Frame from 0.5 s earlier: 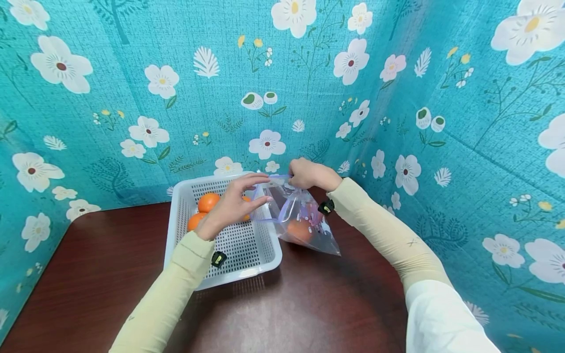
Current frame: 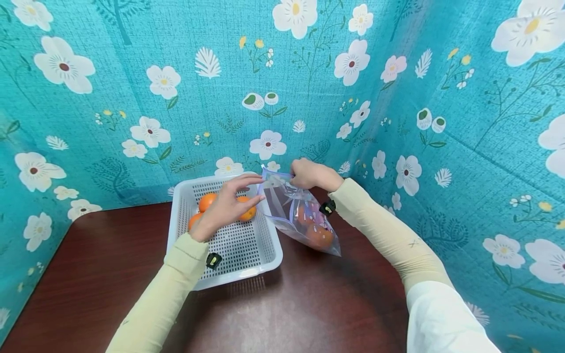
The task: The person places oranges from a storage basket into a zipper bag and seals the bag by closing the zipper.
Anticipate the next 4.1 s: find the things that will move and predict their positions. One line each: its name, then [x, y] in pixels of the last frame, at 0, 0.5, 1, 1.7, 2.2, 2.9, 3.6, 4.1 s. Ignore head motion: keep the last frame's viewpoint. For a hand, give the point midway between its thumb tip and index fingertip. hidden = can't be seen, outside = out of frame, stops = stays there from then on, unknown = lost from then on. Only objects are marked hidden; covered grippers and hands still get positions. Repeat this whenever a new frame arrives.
left hand: [269, 190] [265, 189] [257, 189] [247, 191] [238, 194] [227, 198] [215, 211] [213, 220]

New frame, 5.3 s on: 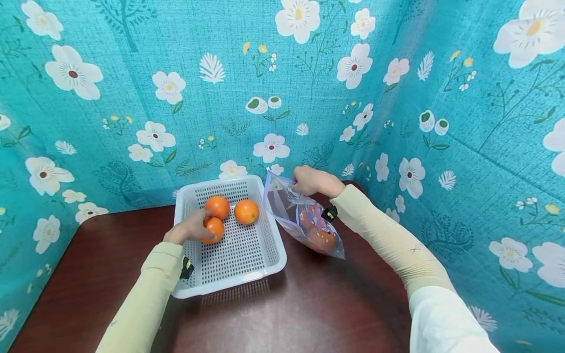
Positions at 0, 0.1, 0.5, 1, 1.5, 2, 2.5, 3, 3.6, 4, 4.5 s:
orange: [211, 230] [212, 230] [214, 230] [219, 225] [224, 214] [229, 207] [233, 202] [240, 197] [249, 195] [251, 193] [256, 194]
left hand: [219, 227] [220, 227] [222, 226] [226, 221] [231, 211] [236, 205] [239, 200] [243, 195] [252, 194] [255, 192] [260, 193]

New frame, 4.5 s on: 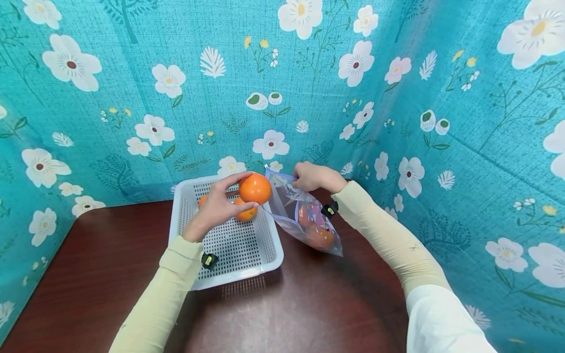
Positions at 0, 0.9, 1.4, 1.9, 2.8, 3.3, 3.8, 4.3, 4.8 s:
orange: [255, 190] [265, 192] [269, 193] [275, 194] [282, 196] [286, 198] [307, 228] stops
left hand: [259, 190] [268, 192] [272, 194] [278, 194] [286, 197] [290, 198] [289, 196] [277, 192] [263, 189]

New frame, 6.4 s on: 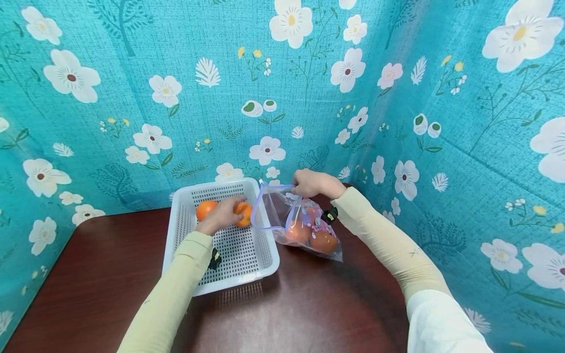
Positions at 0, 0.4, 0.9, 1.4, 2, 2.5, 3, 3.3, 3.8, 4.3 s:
orange: [242, 215] [243, 215] [243, 218] [238, 227] [235, 225] [231, 215] [231, 206] [233, 200] [243, 197] [249, 200]
left hand: [249, 207] [250, 211] [250, 217] [248, 224] [245, 221] [240, 214] [240, 204] [242, 199] [249, 197] [256, 201]

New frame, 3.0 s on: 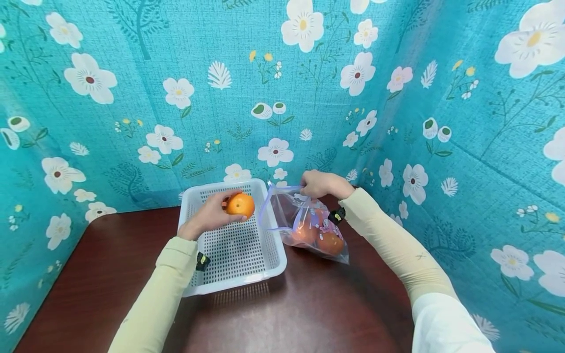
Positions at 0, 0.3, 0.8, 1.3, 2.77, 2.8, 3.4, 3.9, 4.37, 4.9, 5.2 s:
orange: [240, 206] [243, 200] [252, 198] [258, 201] [269, 207] [269, 207] [275, 209] [279, 210] [282, 211] stops
left hand: [249, 205] [250, 200] [258, 197] [265, 201] [275, 208] [276, 208] [283, 210] [288, 210] [291, 212] [295, 213] [296, 213]

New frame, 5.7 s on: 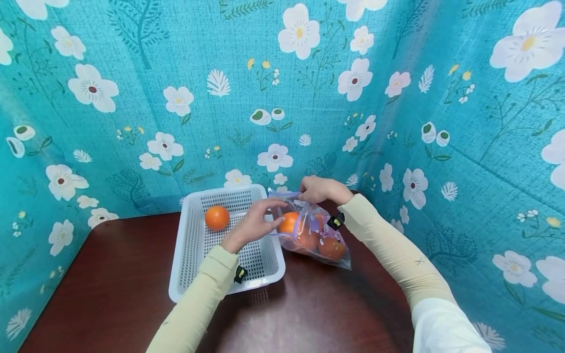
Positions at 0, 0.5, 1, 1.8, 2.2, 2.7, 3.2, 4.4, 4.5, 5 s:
orange: [217, 218] [217, 218] [217, 218] [217, 216] [213, 219] [210, 228] [214, 238] [223, 225] [225, 222] [237, 214]
left hand: [291, 214] [268, 208] [240, 207] [226, 214] [221, 219] [222, 225] [223, 236] [233, 222] [233, 218] [246, 212]

